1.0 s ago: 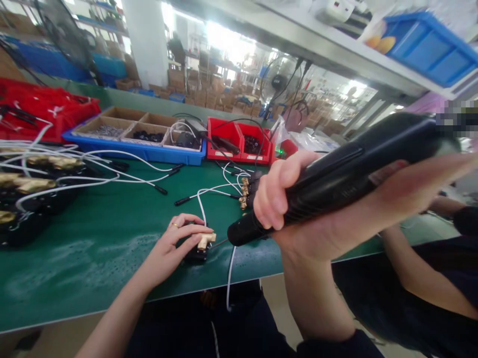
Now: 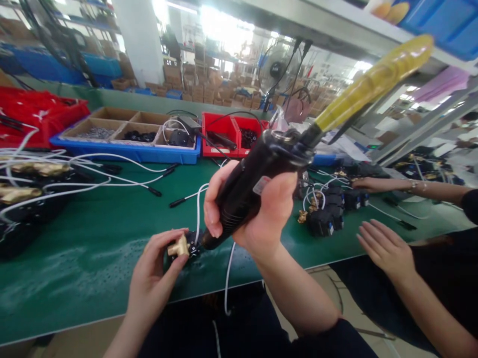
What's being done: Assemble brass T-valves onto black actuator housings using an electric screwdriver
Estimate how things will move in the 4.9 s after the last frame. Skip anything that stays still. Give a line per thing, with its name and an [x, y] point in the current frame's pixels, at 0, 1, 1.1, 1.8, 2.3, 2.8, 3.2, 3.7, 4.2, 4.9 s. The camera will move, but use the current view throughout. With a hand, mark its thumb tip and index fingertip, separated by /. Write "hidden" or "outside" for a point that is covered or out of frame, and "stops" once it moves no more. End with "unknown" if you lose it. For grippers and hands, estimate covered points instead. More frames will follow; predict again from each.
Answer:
electric screwdriver with yellow cord sleeve: [250, 184] [211, 181] [215, 180] [281, 183] [313, 175] [284, 186] [247, 180] [240, 185] [233, 191] [302, 226]
black actuator with brass T-valve: [183, 250] [180, 252] [180, 253] [188, 250] [184, 234] [182, 257] [187, 254] [186, 256] [186, 255] [178, 239]
left hand: [183, 250]/[185, 237] [184, 251]/[188, 237] [185, 252]/[189, 237] [198, 251]/[196, 231] [190, 213]/[188, 206] [178, 244]/[186, 242] [186, 233]/[192, 238] [189, 235]/[191, 242] [188, 234]/[190, 242] [169, 221]/[176, 219]
right hand: [288, 161]/[208, 200] [167, 198]/[176, 221] [168, 196]/[184, 219] unknown

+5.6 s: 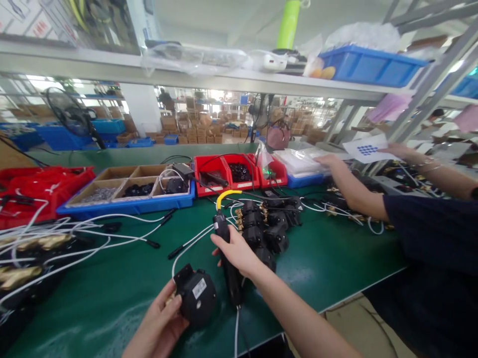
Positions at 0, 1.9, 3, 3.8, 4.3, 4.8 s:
black actuator with brass T-valve: [196, 295] hidden [193, 295] [198, 312] [199, 310] [201, 308]
small black knob: hidden hidden [214, 278] [219, 311] [214, 314] [214, 316]

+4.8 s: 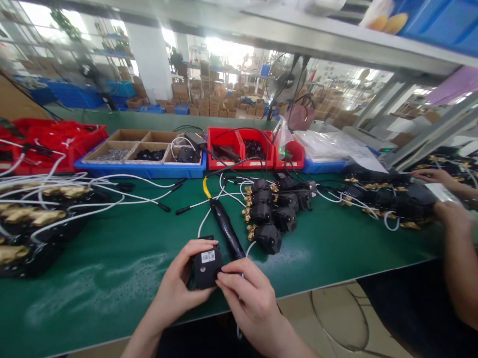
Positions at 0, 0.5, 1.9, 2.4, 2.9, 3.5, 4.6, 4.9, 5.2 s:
right hand: [224, 281]/[215, 282] [218, 279]/[215, 277] [245, 195]/[239, 192] [219, 154]/[222, 149] [213, 162]/[216, 159] [211, 162]/[214, 159] [217, 261]/[216, 265] [214, 262]/[210, 266] [216, 261]/[211, 263]

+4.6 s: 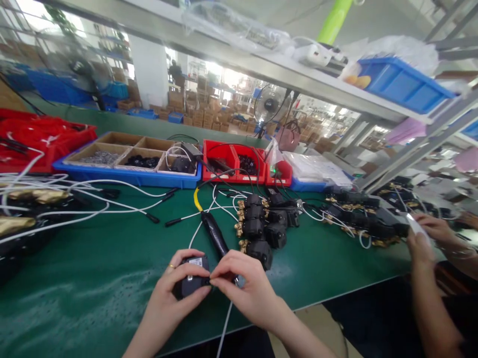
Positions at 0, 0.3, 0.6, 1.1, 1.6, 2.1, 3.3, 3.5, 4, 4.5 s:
black actuator with brass T-valve: [193, 277] [192, 279] [191, 278] [192, 277] [193, 276] [194, 283] [194, 292] [195, 292] [195, 293] [197, 280]
small black knob: hidden hidden hidden [204, 280] [205, 284] [206, 287] hidden hidden [208, 300] [207, 283]
left hand: [207, 283]/[207, 280] [205, 283]/[205, 278] [205, 284]/[207, 278] [205, 280]/[205, 275] [205, 284]/[207, 275] [202, 290]/[206, 282] [209, 298]/[210, 288] [208, 299]/[210, 288] [208, 300]/[209, 288] [207, 281]/[205, 273]
right hand: [210, 279]/[209, 284] [207, 280]/[202, 285] [210, 279]/[204, 281] [216, 258]/[211, 255] [207, 279]/[204, 289] [223, 270]/[218, 277] [210, 302]/[210, 306] [208, 303]/[209, 307] [226, 273]/[226, 276] [213, 249]/[216, 239]

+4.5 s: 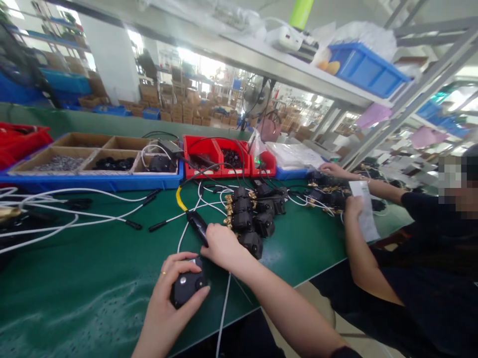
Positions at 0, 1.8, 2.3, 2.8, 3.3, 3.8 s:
electric screwdriver with red cord sleeve: [202, 161] [201, 159] [210, 139] [229, 148] [238, 211] [233, 218]
right hand: [204, 248]/[206, 238] [194, 142]/[199, 139] [199, 128]/[203, 130] [235, 94]/[212, 125] [290, 208]/[201, 226] [270, 221]/[193, 234]

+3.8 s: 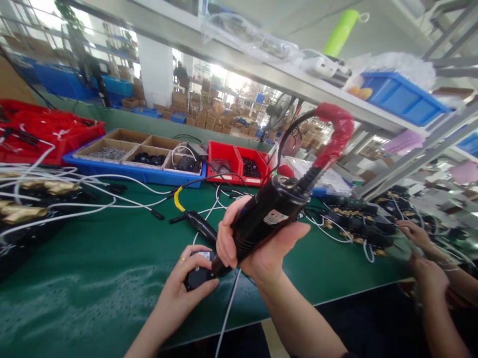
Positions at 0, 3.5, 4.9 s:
black actuator with brass T-valve: [199, 271] [401, 276] [306, 233]
electric screwdriver with red cord sleeve: [261, 219] [220, 156] [220, 156]
left hand: [215, 278]/[211, 272] [204, 249]/[211, 233] [189, 176]/[186, 168]
right hand: [303, 224]/[226, 226] [394, 288]/[367, 248] [314, 246]/[314, 235]

